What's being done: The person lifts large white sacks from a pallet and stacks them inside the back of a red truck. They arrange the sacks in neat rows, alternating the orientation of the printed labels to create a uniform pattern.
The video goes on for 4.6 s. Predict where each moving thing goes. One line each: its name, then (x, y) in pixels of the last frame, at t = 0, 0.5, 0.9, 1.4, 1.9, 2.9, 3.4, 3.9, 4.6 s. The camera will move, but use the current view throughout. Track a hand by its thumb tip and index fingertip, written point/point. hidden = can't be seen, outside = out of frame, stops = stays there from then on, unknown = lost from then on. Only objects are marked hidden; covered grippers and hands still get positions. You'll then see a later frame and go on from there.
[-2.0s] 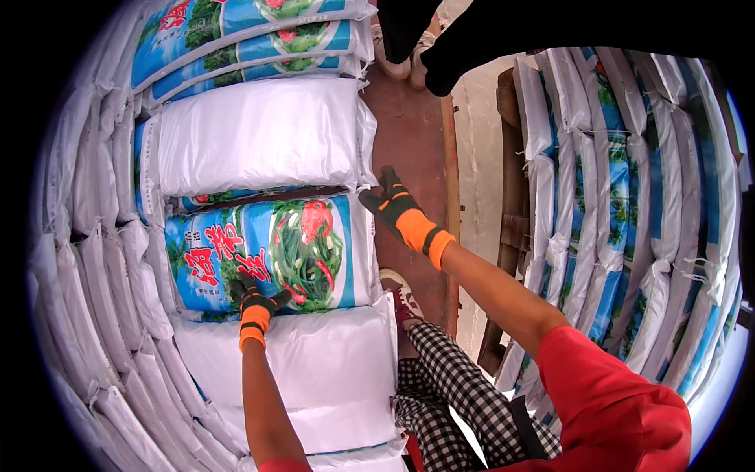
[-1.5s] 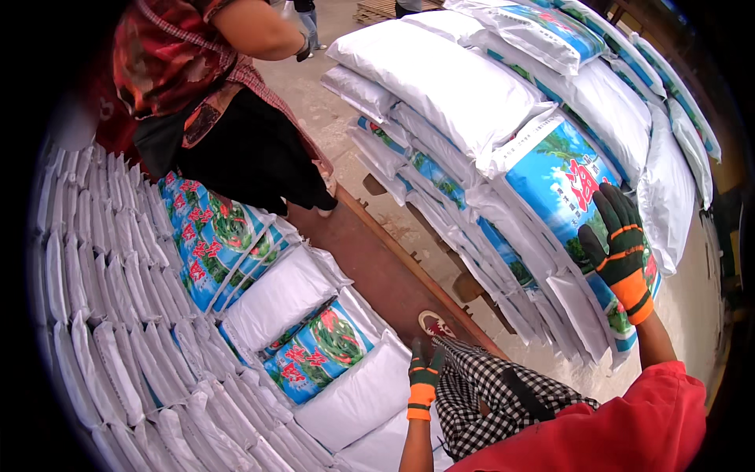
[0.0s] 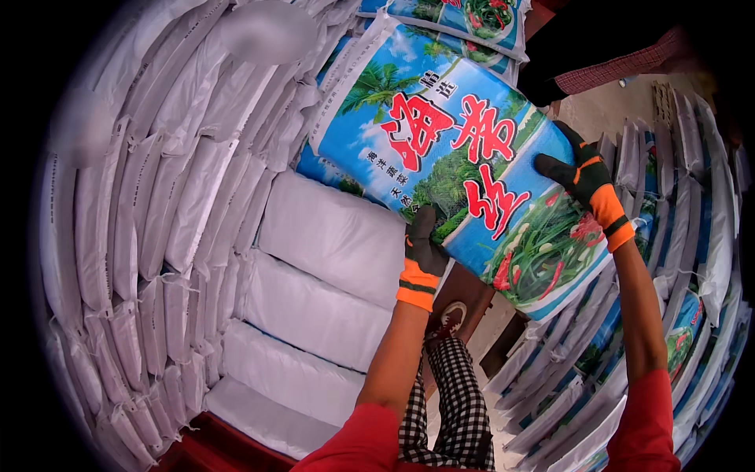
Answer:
blue printed seaweed sack: (454, 165) (402, 173) (407, 180) stops
white sack: hidden hidden hidden hidden hidden (673, 408) (671, 422) (638, 423) (607, 440)
white sack: hidden hidden hidden hidden hidden (721, 367) hidden (674, 423) (667, 418)
left hand: (420, 212)/(430, 198) (386, 271)/(351, 235) (418, 277)/(399, 245) (656, 414)/(687, 385) (645, 394)/(675, 371) (671, 417)/(697, 389) (673, 414)/(697, 386) (673, 396)/(665, 354) (683, 410)/(652, 362)
right hand: (566, 170)/(577, 127) (392, 220)/(402, 187) (534, 417)/(560, 383) outside unknown

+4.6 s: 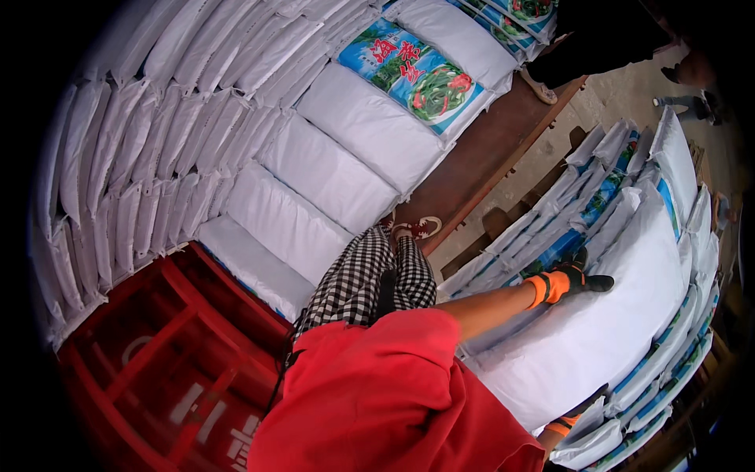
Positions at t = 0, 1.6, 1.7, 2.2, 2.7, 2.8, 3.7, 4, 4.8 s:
white sack: (537, 313) (322, 145) (322, 145) (327, 152) (320, 174) (321, 168) (396, 237) hidden hidden
white sack: (596, 319) (443, 27) (453, 23) (597, 161) stops
white sack: (589, 448) (589, 448) (589, 448) (589, 448) (589, 448) (589, 448) (589, 448) (589, 448) (605, 435)
left hand: (609, 286)/(580, 249) (435, 76)/(433, 57) (424, 76)/(409, 71) (353, 161)/(328, 140) (351, 178)/(345, 155) (348, 176)/(342, 155) (508, 258)/(527, 243) (580, 325)/(605, 311) (581, 310)/(610, 299)
right hand: (586, 385)/(599, 373) (484, 31)/(505, 9) (477, 37)/(498, 17) (403, 155)/(418, 148) (351, 223)/(361, 238) (354, 211)/(366, 223) (506, 369)/(491, 378) (509, 378)/(490, 387) (581, 413)/(571, 418)

